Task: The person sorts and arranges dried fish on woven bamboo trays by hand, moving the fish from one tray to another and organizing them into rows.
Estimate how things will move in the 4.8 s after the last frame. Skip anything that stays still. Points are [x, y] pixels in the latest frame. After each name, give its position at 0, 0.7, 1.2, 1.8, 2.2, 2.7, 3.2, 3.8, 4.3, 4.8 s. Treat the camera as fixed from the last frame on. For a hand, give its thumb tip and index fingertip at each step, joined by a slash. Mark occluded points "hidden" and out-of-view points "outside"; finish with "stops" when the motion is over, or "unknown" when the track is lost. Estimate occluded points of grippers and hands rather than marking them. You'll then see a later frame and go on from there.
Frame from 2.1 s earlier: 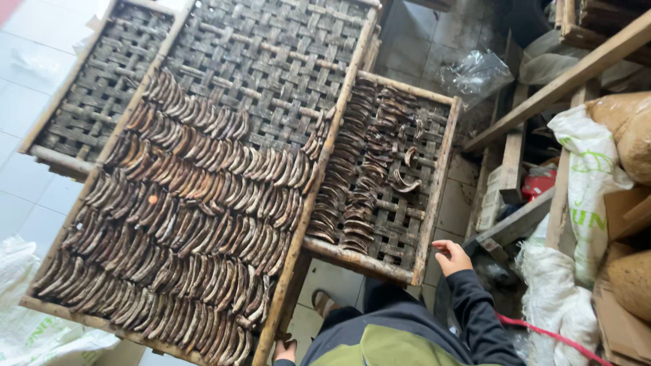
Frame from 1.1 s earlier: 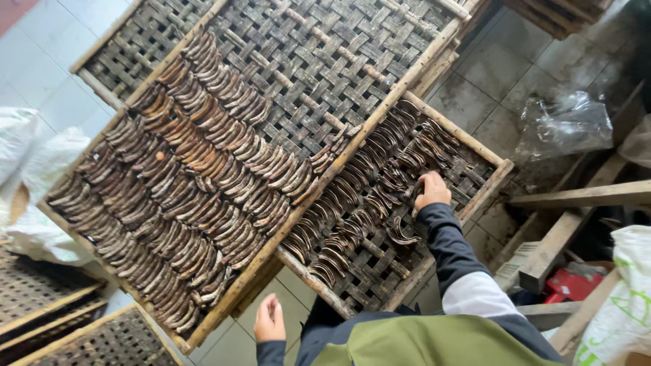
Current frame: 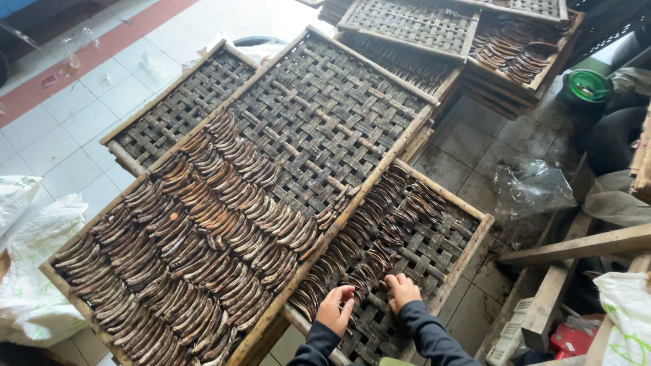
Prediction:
small bunch of curved dried fish: [392, 289] [394, 270] [379, 302] [392, 292] [401, 286] [365, 301] [358, 295] [348, 301] [347, 297] [300, 250]
curved dried fish: hidden hidden hidden hidden hidden hidden hidden [339, 259] [289, 198] [284, 182]
left hand: [351, 300]/[351, 289] [338, 293]/[338, 282] [344, 302]/[344, 293] [345, 311]/[345, 299] [348, 313]/[349, 302] [357, 287]/[365, 281] [358, 295]/[354, 282] [353, 303]/[346, 288] [351, 301]/[346, 285] [300, 248]/[292, 239]
right hand: [390, 297]/[385, 277] [396, 256]/[408, 237] [386, 298]/[384, 291] [374, 293]/[384, 258] [396, 292]/[400, 273] [370, 310]/[360, 284] [370, 294]/[365, 271] [355, 253]/[349, 251] [304, 196]/[298, 191] [297, 186]/[293, 172]

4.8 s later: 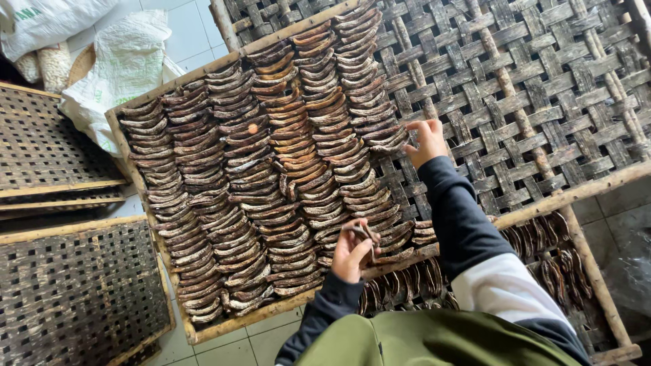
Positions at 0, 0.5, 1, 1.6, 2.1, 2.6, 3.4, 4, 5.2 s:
small bunch of curved dried fish: [366, 240] [379, 246] [385, 248] [380, 240] [368, 236] [375, 232] [367, 222] [372, 210] [380, 153]
left hand: [369, 243]/[365, 223] [393, 253]/[383, 236] [390, 246]/[386, 232] [389, 238]/[382, 223] [384, 240]/[373, 225] [393, 240]/[388, 231] [369, 223]/[374, 210] [381, 222]/[369, 206] [369, 147]/[376, 140]
right hand: [403, 150]/[408, 130] [419, 242]/[412, 224] [422, 211]/[432, 210] [404, 247]/[401, 236] [466, 198]/[469, 193] [440, 216]/[438, 210] [422, 207]/[423, 197] [449, 185]/[448, 176] [400, 154]/[395, 154]

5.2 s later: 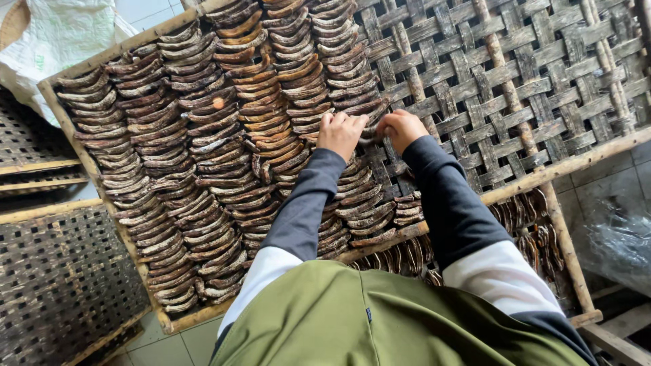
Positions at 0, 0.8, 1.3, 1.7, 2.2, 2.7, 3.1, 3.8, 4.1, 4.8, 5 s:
short dried fish piece: hidden [420, 179] [420, 179] [411, 174] [409, 178] [402, 193] [415, 190] stops
bunch of brown dried fish: hidden hidden hidden hidden hidden hidden hidden [521, 241] [525, 242] [522, 257] [521, 265]
left hand: [354, 126]/[362, 119] [321, 325]/[318, 312] [336, 334]/[345, 320] [340, 330]/[346, 316] [339, 329]/[346, 312] [341, 332]/[347, 314] [339, 333]/[346, 315] [330, 341]/[336, 327] [334, 353]/[338, 338] [404, 343]/[408, 329] [417, 339]/[420, 321]
right hand: [387, 133]/[381, 134] [346, 283]/[347, 263] [427, 217]/[432, 215] [413, 179]/[410, 166] [417, 188]/[408, 173] [406, 186]/[394, 189] [425, 206]/[422, 188] [530, 251]/[541, 244] [533, 255]/[541, 250] [517, 259]/[540, 258] [508, 268]/[535, 259]

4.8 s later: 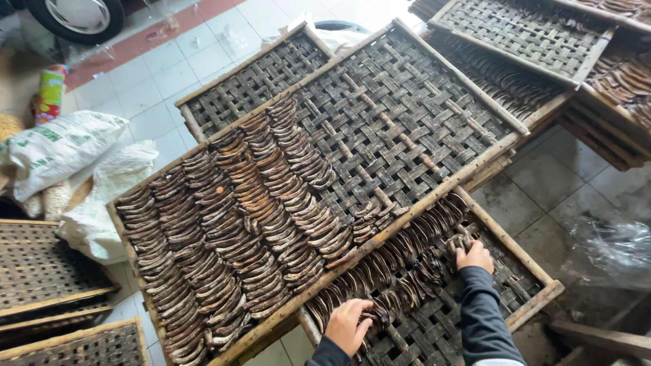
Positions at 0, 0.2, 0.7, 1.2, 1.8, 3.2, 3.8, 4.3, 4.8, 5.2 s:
bunch of brown dried fish: [460, 244] [461, 250] [353, 241] [303, 203] [295, 191] [285, 208] [296, 209] [297, 206] [299, 228] [323, 233]
long dark dried fish: hidden hidden hidden [327, 194] [317, 180] [332, 187] stops
left hand: [369, 322]/[368, 305] [373, 307]/[373, 292] [362, 246]/[357, 236] [307, 199]/[308, 200] [295, 190]/[298, 187] [286, 202]/[287, 201] [294, 204]/[296, 199] [308, 205]/[302, 205] [299, 226]/[301, 222] [327, 235]/[327, 227]
right hand: [457, 246]/[473, 240] [451, 254]/[469, 242] [366, 249]/[365, 230] [343, 184]/[344, 184] [331, 172]/[340, 159] [317, 197]/[332, 194] [323, 200]/[318, 194] [318, 194]/[314, 188] [420, 191]/[416, 188] [411, 202]/[412, 196]

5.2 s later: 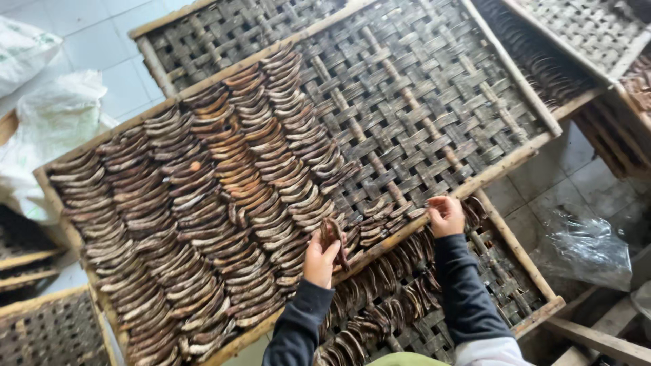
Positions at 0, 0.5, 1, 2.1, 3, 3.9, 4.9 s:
bunch of brown dried fish: [332, 239] [310, 229] [307, 224] hidden hidden hidden hidden
slender dark dried fish: hidden [350, 220] [343, 185] stops
handful of dark dried fish: hidden hidden hidden hidden [434, 209] [414, 227] [331, 248]
left hand: [337, 243]/[336, 232] [316, 229]/[317, 227] [312, 236]/[313, 226] [293, 302]/[288, 291] [310, 302]/[304, 287] [396, 327]/[393, 311] [337, 256]/[338, 253]
right hand: [430, 206]/[431, 199] [365, 203]/[364, 194] [349, 180]/[362, 165] [412, 182]/[423, 174] [436, 216]/[443, 210] [409, 238]/[421, 235] [370, 214]/[363, 211]

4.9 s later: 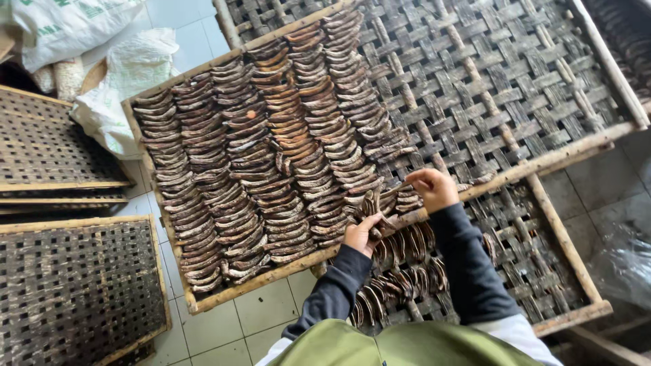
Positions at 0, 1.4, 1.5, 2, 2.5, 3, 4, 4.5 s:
handful of dark dried fish: [372, 208] [358, 202] [360, 202] [360, 205] [355, 214] [358, 205] [346, 211] [348, 213]
long curved brown dried fish: hidden hidden hidden [397, 165] [399, 150] [402, 155] stops
left hand: [377, 216]/[378, 215] [369, 202]/[369, 203] [365, 201]/[369, 202] [378, 211]/[376, 204] [369, 216]/[366, 209] [373, 210]/[370, 200] [360, 211]/[355, 204] [362, 215]/[357, 207]
right hand: [415, 182]/[409, 178] [411, 159]/[408, 155] [412, 157]/[414, 149] [405, 166]/[404, 163] [389, 169]/[390, 168] [383, 197]/[379, 187] [395, 180]/[396, 175] [418, 160]/[415, 159]

